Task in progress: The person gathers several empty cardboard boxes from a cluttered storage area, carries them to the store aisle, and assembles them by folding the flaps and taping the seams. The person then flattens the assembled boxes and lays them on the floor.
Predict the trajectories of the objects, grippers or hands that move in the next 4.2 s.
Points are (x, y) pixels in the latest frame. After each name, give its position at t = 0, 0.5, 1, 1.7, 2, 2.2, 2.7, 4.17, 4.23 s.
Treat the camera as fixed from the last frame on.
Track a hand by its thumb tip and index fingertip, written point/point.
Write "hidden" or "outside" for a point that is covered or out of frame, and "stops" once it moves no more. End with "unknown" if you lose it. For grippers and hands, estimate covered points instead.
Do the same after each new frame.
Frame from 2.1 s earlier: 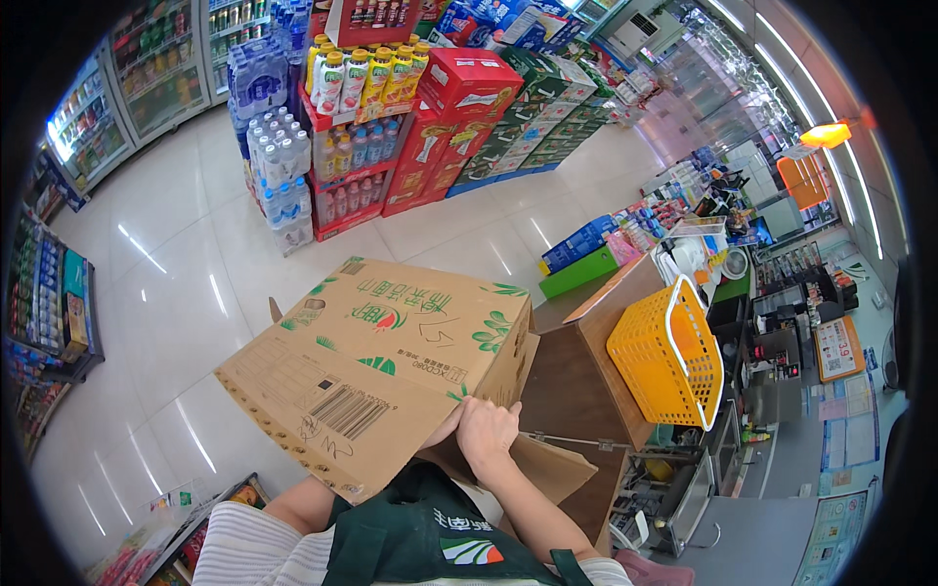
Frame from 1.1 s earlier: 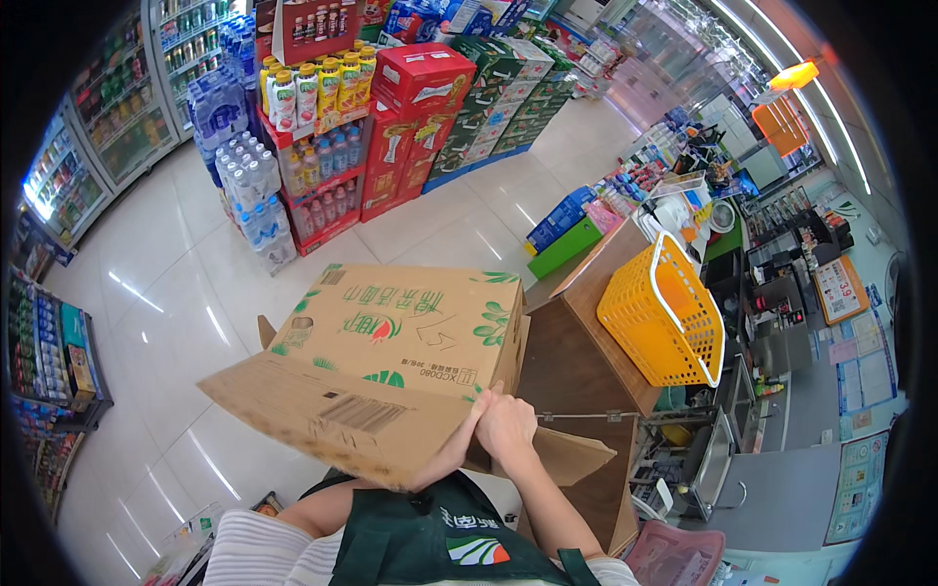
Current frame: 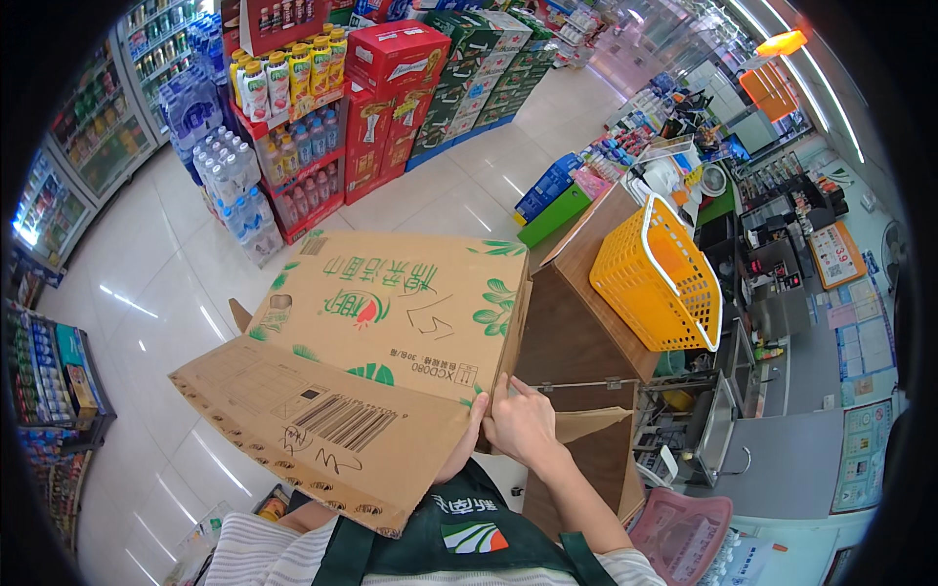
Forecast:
brown cardboard box with green print: (384, 344) (388, 349) (396, 324) (388, 317) (387, 328) (368, 329) (373, 346) (391, 364) (391, 364)
small mint-green box cutter: hidden hidden hidden hidden hidden hidden (515, 369) (511, 281) (510, 281)
left hand: (480, 395)/(467, 384) (484, 428)/(501, 402) (452, 359)/(472, 319) (437, 323)/(442, 293) (425, 342)/(428, 311) (417, 340)/(421, 307) (428, 383)/(431, 353) (454, 431)/(464, 403) (454, 433)/(464, 404)
right hand: (491, 411)/(506, 374) (504, 387)/(515, 351) (488, 392)/(505, 359) (412, 462)/(414, 460) (390, 439)/(387, 435) (401, 442)/(397, 435) (520, 381)/(510, 366) (514, 278)/(519, 284) (512, 279)/(517, 286)

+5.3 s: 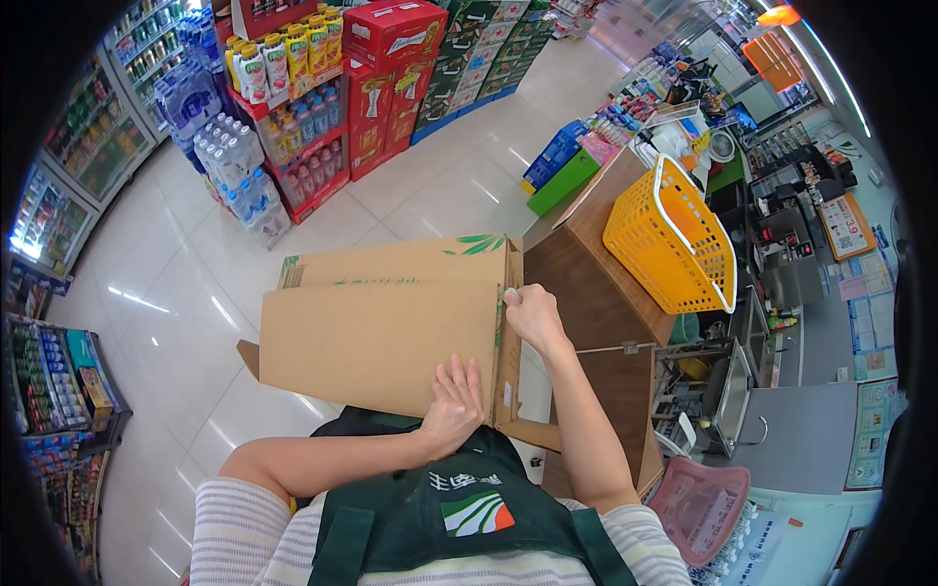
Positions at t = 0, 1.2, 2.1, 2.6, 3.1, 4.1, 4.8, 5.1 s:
brown cardboard box with green print: (399, 330) (427, 316) (430, 307) (437, 301) (428, 302) (435, 300) (438, 262) (423, 253)
small mint-green box cutter: (510, 296) (490, 403) (484, 410) (488, 412) (486, 397) (469, 427) (442, 403) hidden
left hand: (460, 391)/(465, 361) (452, 381)/(462, 351) (448, 373)/(458, 340) (446, 366)/(456, 335) (442, 368)/(450, 334) (446, 366)/(458, 331) (417, 310)/(420, 261) (421, 306)/(416, 255)
right hand: (509, 296)/(515, 307) (489, 404)/(493, 417) (481, 416)/(484, 431) (486, 415)/(490, 432) (484, 399)/(490, 416) (476, 417)/(483, 431) (447, 415)/(446, 405) (448, 388)/(446, 368)

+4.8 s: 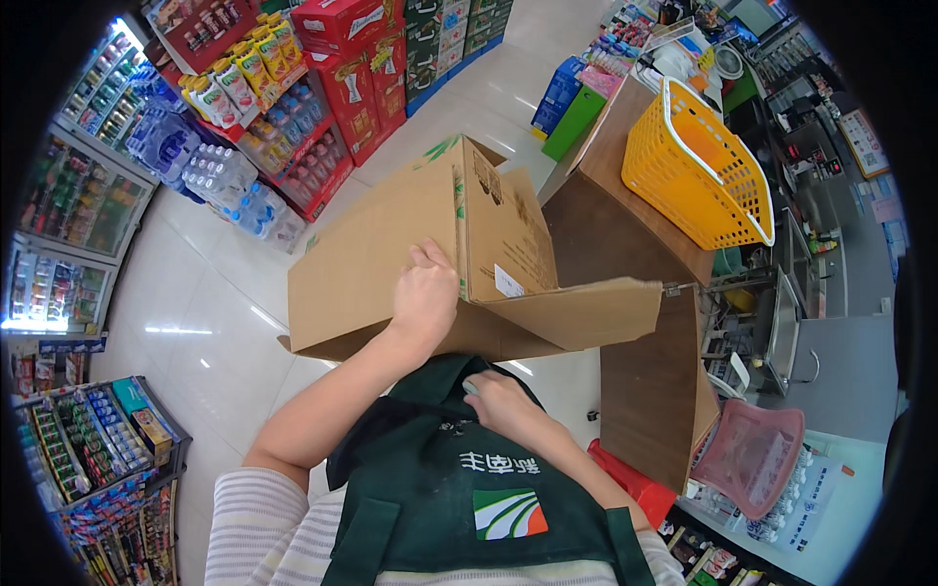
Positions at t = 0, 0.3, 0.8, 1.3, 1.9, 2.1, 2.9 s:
brown cardboard box with green print: (440, 242) (422, 236) (427, 224) (433, 223) (429, 244) (434, 246) (483, 217)
left hand: (429, 296)/(421, 246) (432, 292)/(415, 240) (449, 295)/(444, 237) (471, 324)/(475, 261) (439, 341)/(439, 275) (441, 341)/(443, 277) (322, 91)/(315, 62)
right hand: (477, 399)/(476, 389) (470, 376)/(465, 355) (515, 285)/(520, 257) (560, 321)/(556, 275) (525, 332)/(536, 283) (529, 341)/(541, 300) (631, 245)/(635, 255)

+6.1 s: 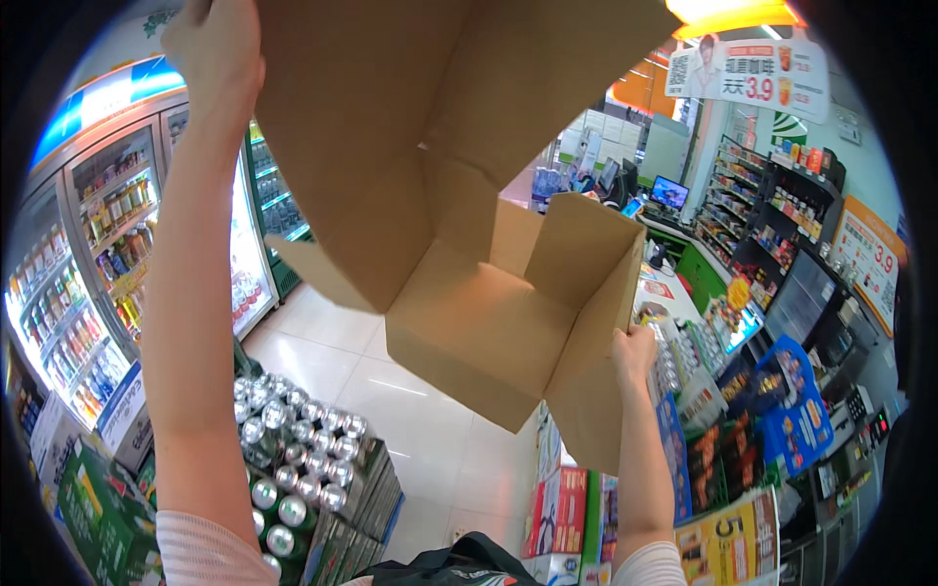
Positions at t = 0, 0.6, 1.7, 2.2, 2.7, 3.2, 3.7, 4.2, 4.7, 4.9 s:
brown cardboard box with green print: (462, 278) (451, 218) (476, 177) (478, 147) (480, 117) (458, 224) (449, 278) (454, 289) (461, 290) (461, 284)
left hand: outside (274, 252)/(265, 259) (458, 154)/(455, 149) unknown
right hand: (619, 329)/(623, 339) (521, 131)/(525, 131) (487, 156)/(486, 154) unknown

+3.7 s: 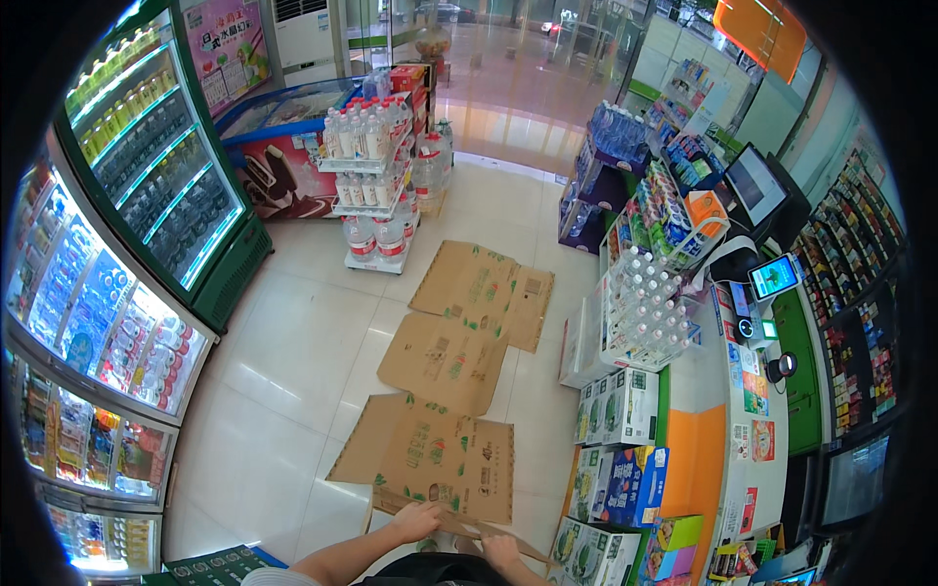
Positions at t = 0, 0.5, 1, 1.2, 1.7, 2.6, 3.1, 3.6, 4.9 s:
brown cardboard box with green print: (444, 398) (455, 398) (468, 396) (467, 377) (495, 310) (473, 318) stops
left hand: (430, 528)/(430, 524) (407, 550)/(411, 544) (436, 530)/(437, 531) (433, 498)/(430, 499) (455, 379)/(454, 378) (388, 537)/(384, 535) (403, 457)/(404, 456) (423, 317)/(421, 321) (461, 178)/(460, 182)
right hand: (485, 544)/(486, 539) (480, 563)/(482, 560) (514, 537)/(515, 539) (506, 512)/(507, 514) (537, 404)/(538, 401) (553, 563)/(553, 563) (527, 478)/(521, 473) (544, 395)/(539, 396) (549, 249)/(547, 255)

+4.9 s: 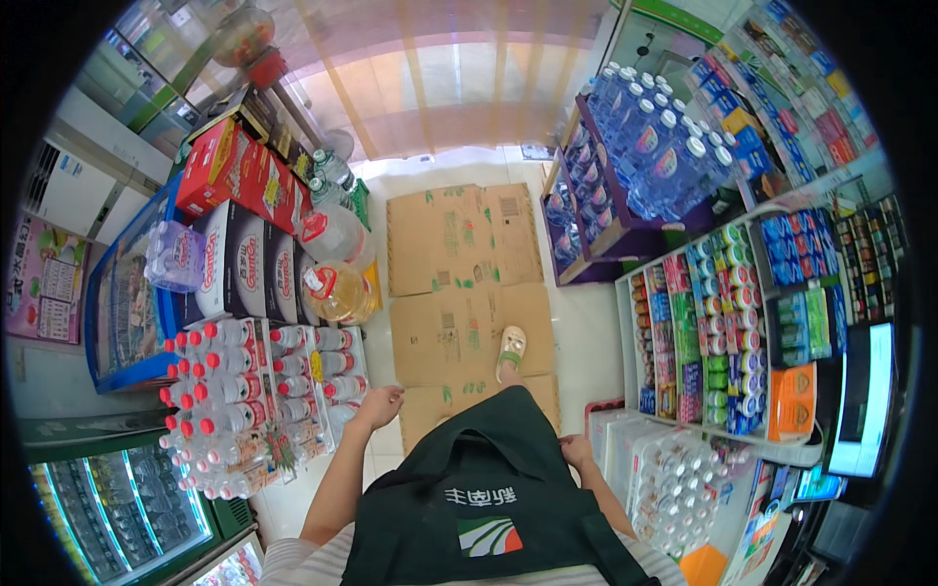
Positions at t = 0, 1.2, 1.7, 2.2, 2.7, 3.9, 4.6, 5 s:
left hand: (399, 399)/(400, 391) (377, 179)/(379, 180) (388, 123)/(388, 127) (448, 79)/(453, 83) (492, 97)/(498, 104) (471, 59)/(477, 68) (463, 87)/(469, 97) (472, 130)/(480, 142)
right hand: (563, 442)/(559, 439) (544, 248)/(539, 250) (525, 199)/(523, 204) (493, 190)/(493, 194) (341, 193)/(342, 198) (356, 128)/(359, 133) (345, 142)/(348, 148) (344, 188)/(349, 194)

